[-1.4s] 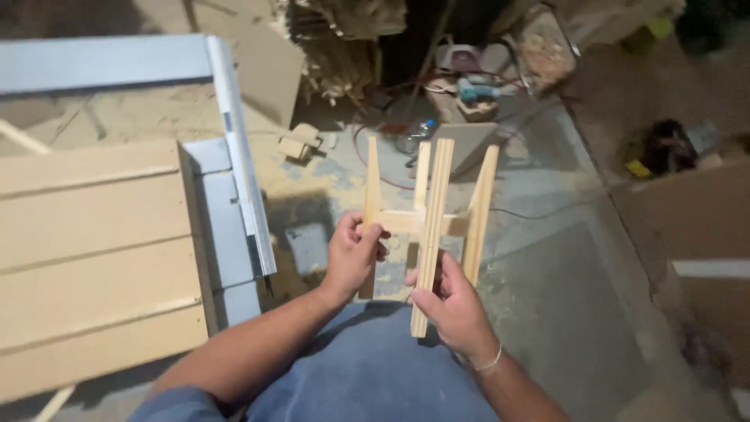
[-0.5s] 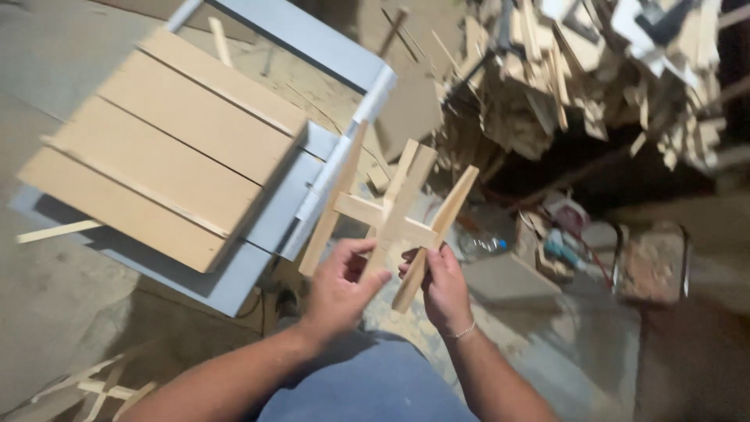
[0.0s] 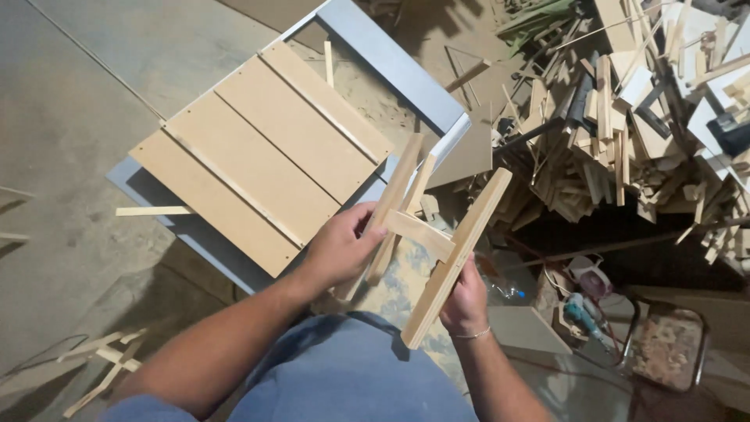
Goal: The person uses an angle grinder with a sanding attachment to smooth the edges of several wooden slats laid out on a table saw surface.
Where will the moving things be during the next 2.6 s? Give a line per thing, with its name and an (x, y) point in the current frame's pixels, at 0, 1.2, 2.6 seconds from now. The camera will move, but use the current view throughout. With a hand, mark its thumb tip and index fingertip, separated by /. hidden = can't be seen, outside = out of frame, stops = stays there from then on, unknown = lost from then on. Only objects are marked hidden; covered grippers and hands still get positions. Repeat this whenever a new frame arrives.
four-legged wooden cross stand: (420, 234) (396, 204) (304, 144)
left hand: (386, 227)/(386, 208) (380, 230)/(372, 208) (297, 198)/(280, 188)
right hand: (473, 254)/(450, 250) (442, 208)/(446, 223) (335, 176)/(339, 171)

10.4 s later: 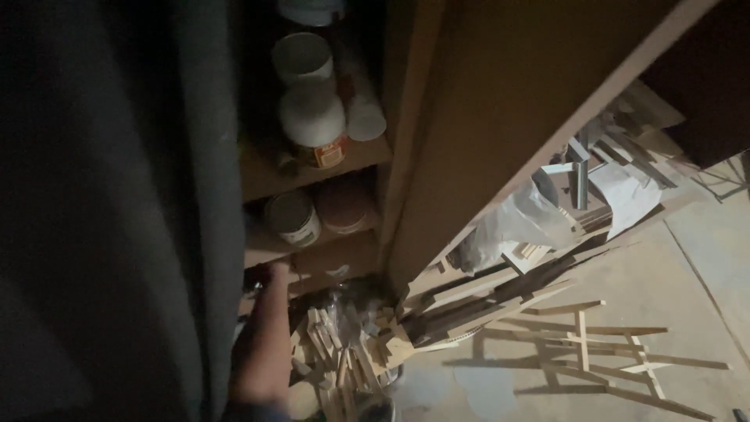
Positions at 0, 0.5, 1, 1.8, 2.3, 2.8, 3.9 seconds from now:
orange and black angle grinder: hidden (351, 377) outside hidden hidden hidden hidden
left hand: (264, 256)/(279, 251) (369, 417)/(353, 401) outside unknown

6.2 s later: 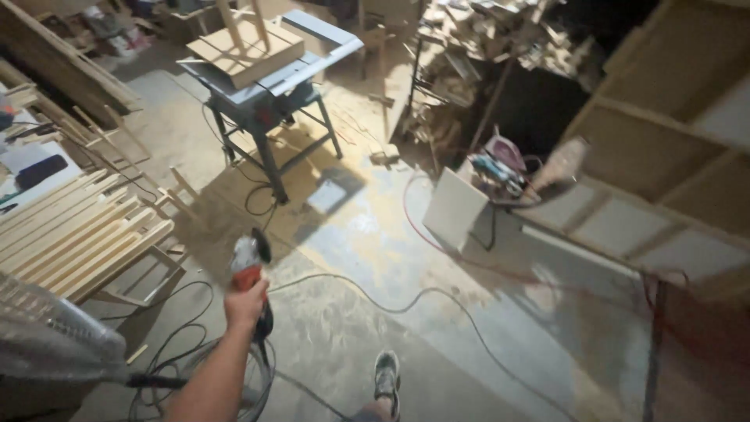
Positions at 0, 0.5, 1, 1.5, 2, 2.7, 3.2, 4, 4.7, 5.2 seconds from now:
four-legged wooden cross stand: (244, 21) (244, 21) (244, 21) (244, 21) (244, 21) (241, 15) (226, 6) stops
orange and black angle grinder: (248, 281) (251, 238) (281, 162) (295, 64) (299, 20) (276, 18) (271, 27) stops
left hand: (273, 282)/(258, 280) (262, 226)/(257, 231) (278, 142)/(287, 150) (283, 43)/(299, 49) (286, 0)/(297, 8) (239, 19)/(235, 30) (218, 12)/(214, 17) (210, 126)/(217, 133) (266, 143)/(270, 151) (243, 146)/(244, 153)

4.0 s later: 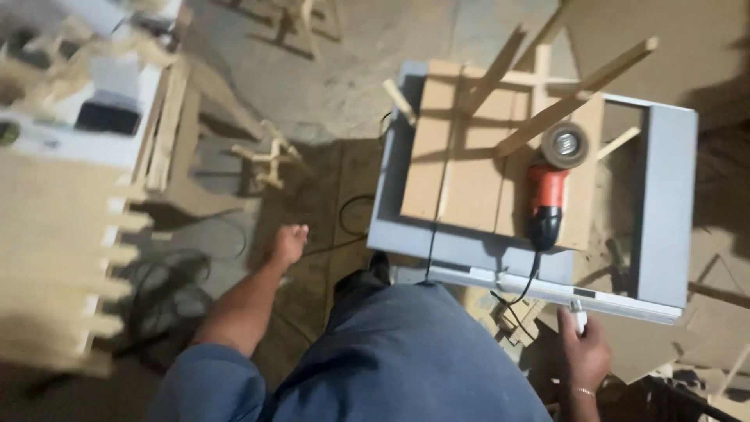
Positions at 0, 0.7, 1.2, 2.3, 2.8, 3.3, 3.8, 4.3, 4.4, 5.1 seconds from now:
black extension cord with socket: (328, 247) (328, 247) (328, 247) (328, 184) (307, 265) (313, 390) outside (369, 357) (363, 354) (285, 254)
black table saw power cord with plug: (354, 215) (354, 215) (354, 215) (358, 198) (348, 250) (357, 288) (372, 349) (413, 297) (407, 299) (366, 270)
left hand: (308, 226)/(304, 243) (325, 335)/(322, 338) (319, 277)/(316, 279) (374, 162)/(375, 171) (311, 284)/(301, 287) (336, 393)/(331, 390) outside (257, 399)/(255, 398) (297, 386)/(298, 369) (343, 272)/(351, 286)
right hand: (562, 310)/(571, 327) (475, 404)/(484, 402) (404, 266)/(408, 253) (379, 245)/(379, 225) (377, 246)/(380, 219) (317, 407)/(320, 384) (358, 412)/(365, 403) (400, 394)/(407, 393) (394, 398)/(402, 393) (372, 265)/(374, 260)

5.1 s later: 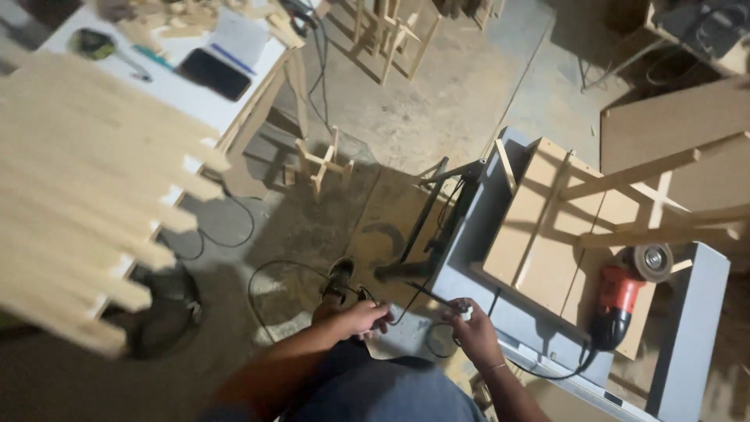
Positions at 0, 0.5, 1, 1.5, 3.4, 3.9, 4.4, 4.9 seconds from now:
orange and black angle grinder: (619, 293) (619, 293) (619, 293) (619, 293) (619, 293) (619, 293) (627, 287) (595, 284)
black extension cord with socket: (281, 263) (281, 263) (281, 263) (402, 161) hidden (540, 373) (656, 347) (610, 336)
black table saw power cord with plug: (404, 309) (393, 208) (456, 142) (462, 179) hidden hidden hidden hidden
left hand: (388, 306)/(391, 323) (395, 212)/(393, 217) (466, 151)/(461, 162) (489, 156)/(485, 165) unknown
right hand: (446, 315)/(447, 310) (439, 272)/(441, 276) (439, 280)/(442, 282) (439, 294)/(440, 291) outside outside outside/(687, 408) (688, 396)/(680, 380)

